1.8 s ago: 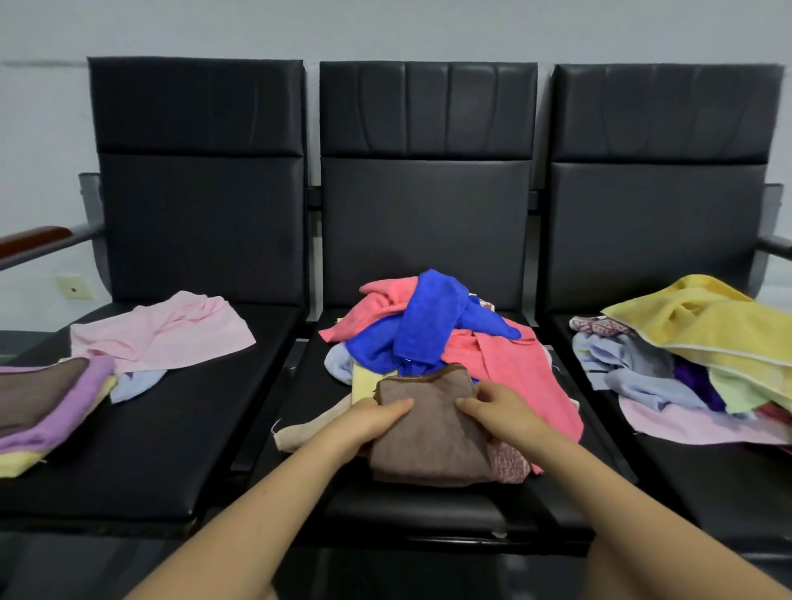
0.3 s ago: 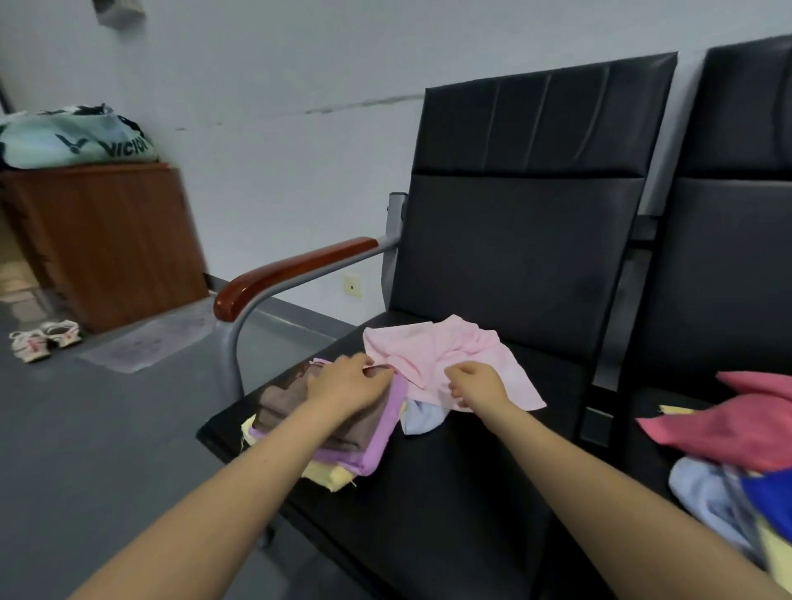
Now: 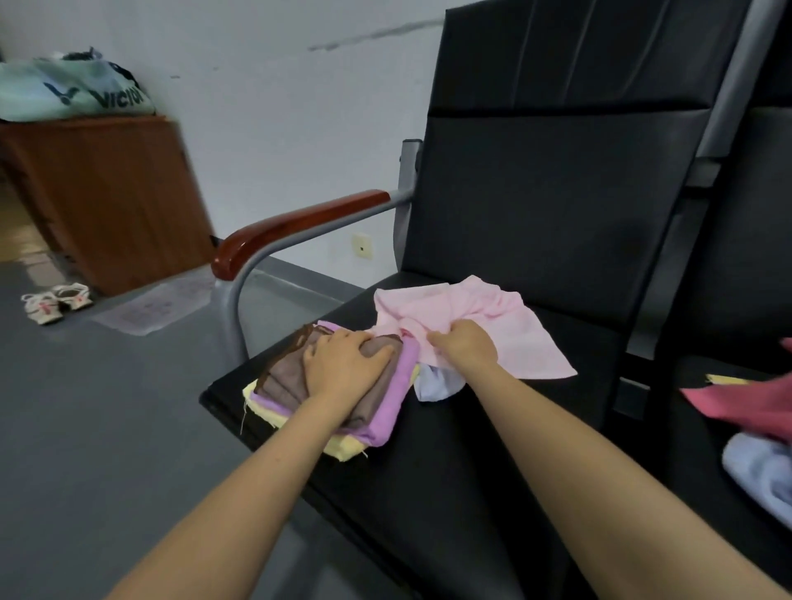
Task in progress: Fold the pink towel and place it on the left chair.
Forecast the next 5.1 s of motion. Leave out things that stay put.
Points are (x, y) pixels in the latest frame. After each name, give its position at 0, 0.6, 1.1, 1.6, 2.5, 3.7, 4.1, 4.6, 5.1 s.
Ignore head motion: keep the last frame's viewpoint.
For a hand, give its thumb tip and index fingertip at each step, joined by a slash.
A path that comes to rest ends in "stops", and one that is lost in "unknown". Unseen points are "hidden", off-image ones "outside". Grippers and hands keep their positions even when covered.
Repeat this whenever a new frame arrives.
brown towel: (319, 375) (343, 343) stops
light pink towel: (476, 324) (530, 270) outside outside outside outside outside outside outside
left hand: (387, 340)/(375, 334) (416, 315)/(419, 321) outside outside outside outside outside outside outside
right hand: (429, 329)/(444, 338) (677, 144)/(628, 161) unknown

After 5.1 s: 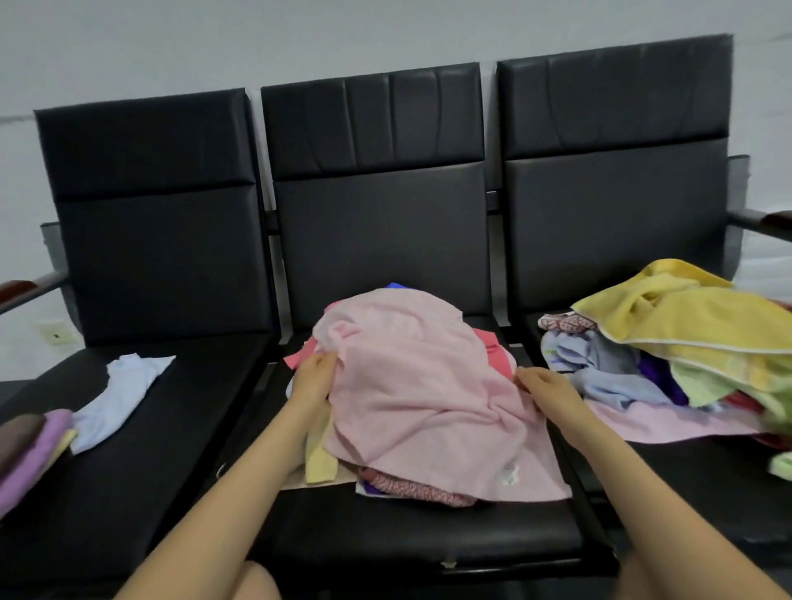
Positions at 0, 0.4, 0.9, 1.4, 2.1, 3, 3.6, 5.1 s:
light pink towel: (418, 393) (418, 391) (407, 382) (396, 380) (393, 372) (395, 370) (418, 429) (411, 374)
left hand: (335, 349)/(339, 353) (374, 414)/(359, 426) (321, 391)/(328, 385) (315, 396)/(304, 399) (386, 399)/(386, 411) (334, 353)/(342, 353) (331, 444)/(326, 465) (291, 308)/(297, 300)
right hand: (518, 374)/(513, 394) (496, 405)/(514, 397) (496, 363)/(483, 360) (462, 389)/(469, 371) (451, 412)/(456, 421) (458, 340)/(463, 352) (496, 425)/(516, 445) (514, 275)/(511, 284)

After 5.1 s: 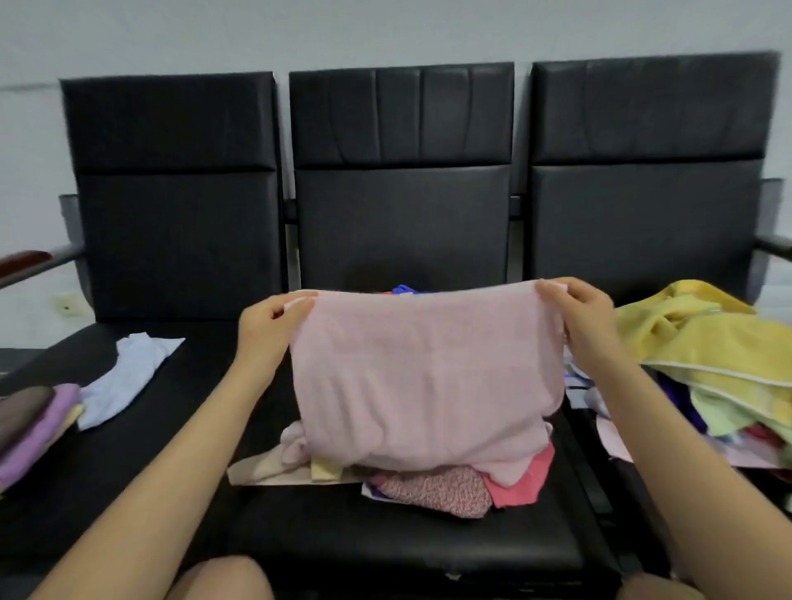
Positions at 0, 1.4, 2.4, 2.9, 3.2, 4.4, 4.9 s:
light pink towel: (427, 377) (416, 405) (418, 434) (413, 407) (417, 408) (426, 395) (420, 401)
left hand: (309, 301)/(316, 293) (321, 288)/(323, 285) (405, 535)/(394, 529) (357, 458)/(368, 454) (313, 456)/(310, 466) (319, 337)/(324, 342) (337, 359)/(339, 367)
right hand: (541, 285)/(537, 293) (514, 290)/(512, 292) (457, 580)/(460, 536) (480, 499)/(487, 503) (540, 434)/(525, 441) (525, 327)/(514, 339) (492, 358)/(489, 367)

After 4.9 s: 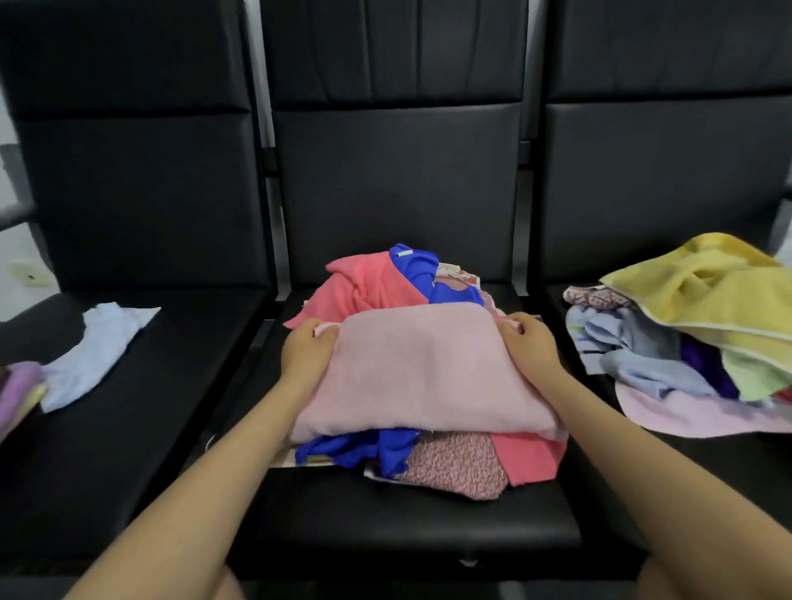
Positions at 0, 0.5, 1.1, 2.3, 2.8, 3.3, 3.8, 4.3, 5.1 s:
light pink towel: (423, 371) (423, 367) (422, 368) (418, 409) (435, 396) (393, 403) (394, 417) (328, 364) outside
left hand: (331, 328)/(333, 336) (322, 363)/(319, 372) (337, 360)/(318, 381) (349, 365)/(364, 369) (419, 340)/(420, 352) (345, 358)/(348, 348) (356, 384)/(350, 395) (284, 336)/(289, 321) outside
right hand: (502, 323)/(499, 332) (509, 350)/(520, 366) (507, 345)/(514, 356) (449, 331)/(444, 342) (478, 344)/(486, 337) (408, 362)/(429, 339) (409, 387)/(413, 387) (361, 318)/(370, 319) outside

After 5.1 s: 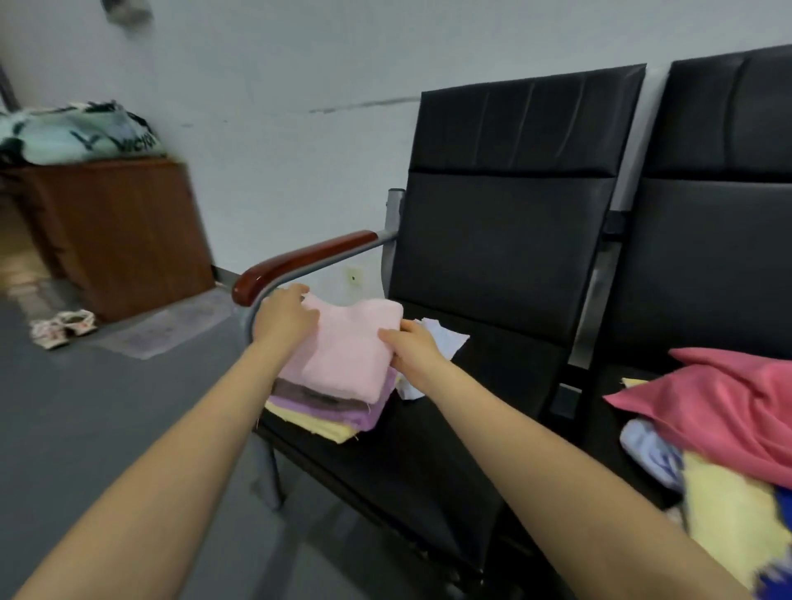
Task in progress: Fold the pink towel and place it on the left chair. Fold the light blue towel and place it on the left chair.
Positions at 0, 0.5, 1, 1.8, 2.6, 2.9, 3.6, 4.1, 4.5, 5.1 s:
brown towel: (316, 395) (343, 402) (380, 363) (370, 352) stops
light pink towel: (343, 345) (341, 357) (382, 327) stops
light blue towel: (439, 343) (426, 351) (515, 312) outside outside outside outside outside outside outside
stack of folded yellow, purple and brown towels: (328, 414) (338, 415) (376, 374) (381, 366) stops
left hand: (312, 309)/(306, 290) (353, 355)/(349, 351) (395, 325)/(391, 323) outside outside outside outside outside outside outside
right hand: (379, 337)/(383, 330) (422, 367)/(437, 375) (535, 295)/(533, 297) outside outside outside outside outside outside outside

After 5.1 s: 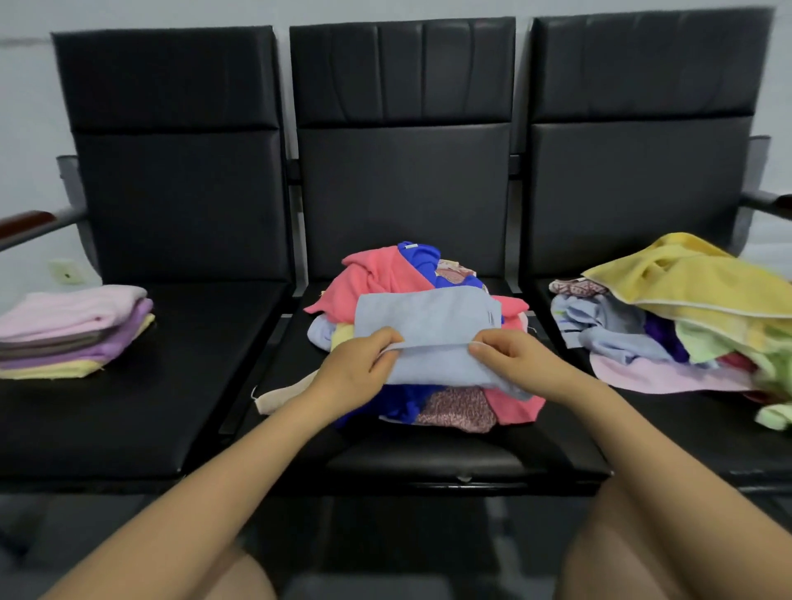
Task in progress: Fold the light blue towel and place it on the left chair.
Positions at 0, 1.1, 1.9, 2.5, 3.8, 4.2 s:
light blue towel: (431, 336) (440, 369) (439, 359) (409, 379) (283, 295) (82, 263)
left hand: (393, 349)/(397, 350) (365, 330)/(369, 345) (358, 330)/(363, 331) (372, 339)/(383, 361) (254, 300)/(275, 306) (46, 262)/(28, 251)
right hand: (472, 345)/(483, 366) (505, 325)/(505, 336) (513, 343)/(512, 350) (415, 318)/(403, 325) (288, 272)/(286, 275) (114, 261)/(113, 259)

